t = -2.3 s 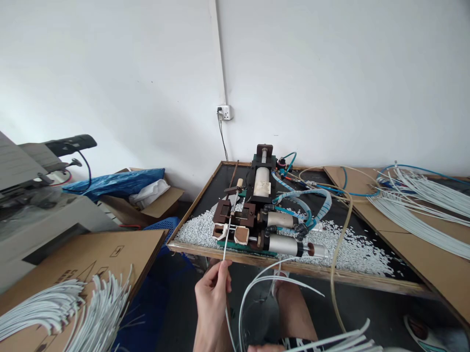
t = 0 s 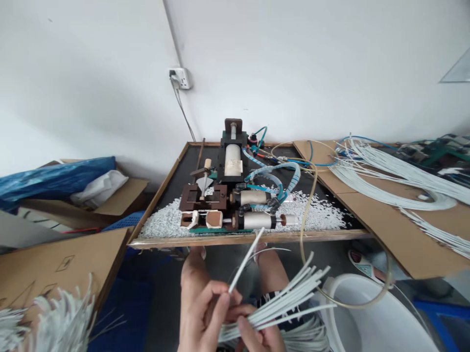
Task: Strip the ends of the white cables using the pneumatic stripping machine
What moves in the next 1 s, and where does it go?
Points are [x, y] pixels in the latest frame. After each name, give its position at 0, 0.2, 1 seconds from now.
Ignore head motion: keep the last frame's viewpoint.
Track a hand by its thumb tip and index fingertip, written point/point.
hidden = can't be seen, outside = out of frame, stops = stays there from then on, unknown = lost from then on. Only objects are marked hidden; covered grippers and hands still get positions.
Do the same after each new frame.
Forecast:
single white cable: [239, 272] [211, 266] [198, 245]
left hand: [233, 293]/[238, 302] [199, 278]/[211, 286] [203, 249]/[208, 252]

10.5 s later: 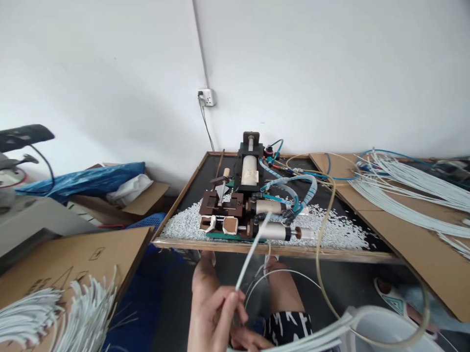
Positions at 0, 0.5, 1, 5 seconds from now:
single white cable: [245, 268] [210, 261] [210, 262] hidden
left hand: [237, 290]/[244, 303] [215, 279]/[219, 281] [214, 283]/[219, 289] unknown

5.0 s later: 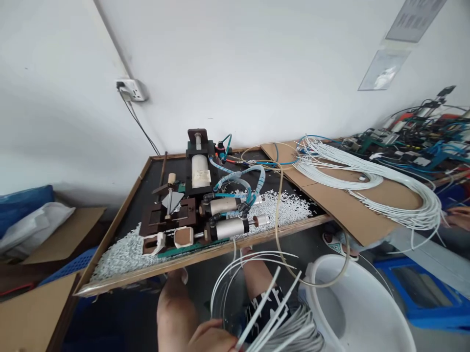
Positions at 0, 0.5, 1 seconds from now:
single white cable: hidden [165, 290] [178, 281]

